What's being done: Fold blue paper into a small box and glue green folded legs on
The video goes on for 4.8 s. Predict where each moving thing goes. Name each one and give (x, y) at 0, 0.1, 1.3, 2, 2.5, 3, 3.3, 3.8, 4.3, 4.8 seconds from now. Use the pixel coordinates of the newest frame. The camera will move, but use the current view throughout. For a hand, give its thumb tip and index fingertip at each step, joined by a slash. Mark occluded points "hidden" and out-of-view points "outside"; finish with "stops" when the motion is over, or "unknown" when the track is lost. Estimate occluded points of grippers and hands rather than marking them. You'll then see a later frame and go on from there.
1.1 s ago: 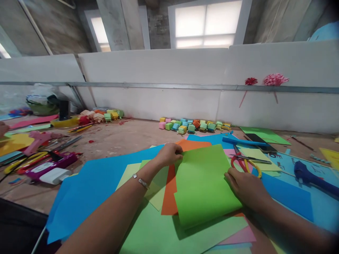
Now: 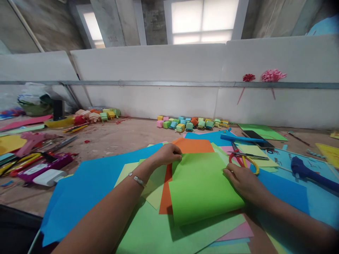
lime green paper sheet: (204, 189) (206, 192) (209, 187) (204, 186) (201, 188) (199, 189) (198, 189) (198, 192) (197, 193) (196, 194)
left hand: (181, 159)/(182, 161) (184, 162)/(182, 164) (191, 168)/(187, 166) (183, 174)/(184, 163) (180, 175)/(179, 167) (179, 174)/(179, 167) (178, 175)/(177, 167) (181, 170)/(174, 168) (181, 170)/(175, 169) (182, 166)/(176, 166)
right hand: (225, 169)/(228, 176) (224, 168)/(228, 175) (228, 162)/(231, 166) (230, 167)/(225, 165) (219, 192)/(208, 178) (217, 194)/(206, 180) (218, 192)/(206, 181) (219, 196)/(206, 185) (218, 201)/(206, 187) (220, 201)/(206, 190)

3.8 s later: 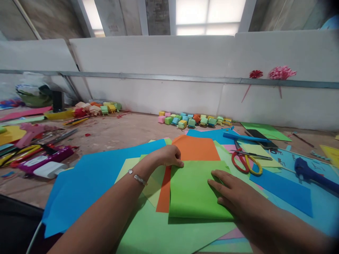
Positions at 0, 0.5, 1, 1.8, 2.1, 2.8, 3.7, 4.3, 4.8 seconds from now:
lime green paper sheet: (199, 189) (198, 191) (198, 192) (200, 192) (201, 192) (207, 190) (204, 189) stops
left hand: (183, 167)/(176, 165) (182, 167)/(177, 166) (184, 163)/(178, 163) (184, 164)/(178, 164) (180, 166)/(177, 164) (197, 185)/(195, 181) (203, 243)/(209, 207) (205, 247)/(205, 208) outside/(223, 207)
right hand: (221, 194)/(208, 183) (220, 199)/(207, 185) (221, 199)/(208, 188) (213, 223)/(200, 191) (213, 232)/(201, 192) (208, 232)/(198, 192) (213, 228)/(203, 188) (227, 227)/(224, 189) (226, 229)/(226, 191)

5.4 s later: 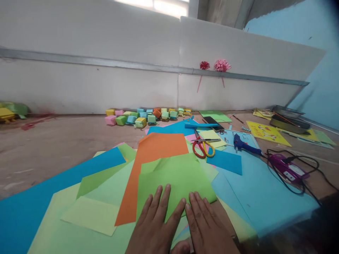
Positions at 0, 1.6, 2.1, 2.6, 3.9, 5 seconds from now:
left hand: (188, 243)/(186, 197) (160, 242)/(168, 216) outside/(154, 231) outside/(153, 234) (148, 180)/(152, 163) (148, 179)/(154, 158)

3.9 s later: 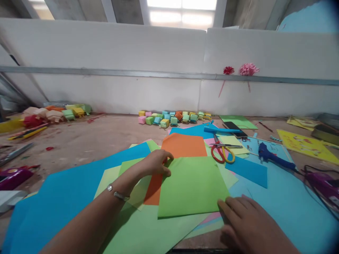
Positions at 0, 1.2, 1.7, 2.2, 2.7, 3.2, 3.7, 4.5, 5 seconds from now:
lime green paper sheet: (193, 185) (194, 185) (191, 185) (192, 185) (192, 169) (196, 157) (193, 153) stops
left hand: (169, 174)/(172, 160) (169, 172)/(175, 156) (170, 171)/(175, 157) (167, 172)/(176, 178) (162, 178)/(173, 179) (172, 163)/(174, 164) (173, 165)/(172, 152) (171, 166)/(168, 158) (180, 169)/(185, 170)
right hand: (222, 216)/(215, 202) (223, 169)/(217, 166) unknown

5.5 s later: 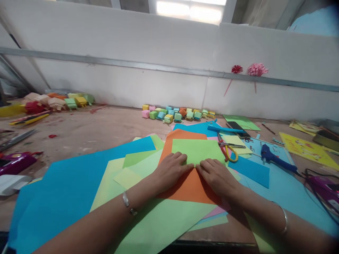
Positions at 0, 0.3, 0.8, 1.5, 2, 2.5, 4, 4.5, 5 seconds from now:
lime green paper sheet: (197, 152) (196, 153) (196, 153) (193, 152) (192, 153) (191, 156) (180, 154) (192, 157) (193, 157)
red and yellow scissors: (227, 150) (227, 150) (227, 150) (227, 150) (225, 148) (231, 146) (233, 146) stops
slim craft knife: (236, 146) (236, 146) (236, 146) (236, 146) hidden hidden (232, 164) (233, 167) (234, 171)
left hand: (187, 169)/(193, 166) (186, 170)/(193, 166) (185, 170)/(192, 166) (175, 159)/(166, 165) (176, 162)/(182, 154) (175, 162)/(182, 155) (161, 149)/(161, 149) (199, 160)/(202, 152) (200, 165)/(203, 154)
right hand: (200, 171)/(200, 171) (211, 171)/(211, 172) (224, 171)/(221, 176) (205, 172)/(198, 166) (233, 157)/(231, 159) (235, 143)/(233, 140) (239, 168)/(237, 169) (241, 170)/(236, 171) (242, 172)/(236, 174)

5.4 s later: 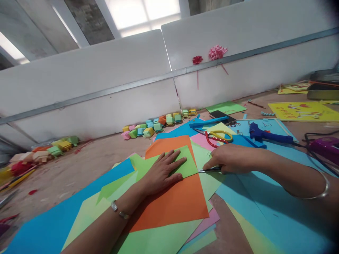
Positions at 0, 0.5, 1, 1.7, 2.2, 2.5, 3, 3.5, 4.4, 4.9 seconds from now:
slim craft knife: (211, 169) (209, 170) (206, 173) (206, 169) (201, 170) (198, 171) (197, 173) (194, 176) (187, 185) (186, 186)
left hand: (183, 176)/(186, 158) (183, 175)/(186, 158) (184, 176)/(186, 158) (184, 167)/(184, 153) (180, 182)/(187, 166) unknown
right hand: (223, 167)/(203, 170) (224, 169)/(205, 172) (223, 170)/(204, 175) (220, 163)/(202, 169) (222, 162)/(203, 172) (217, 165)/(200, 174) (213, 169)/(200, 175) (214, 171)/(199, 179) (215, 179)/(191, 185) (212, 180)/(193, 187)

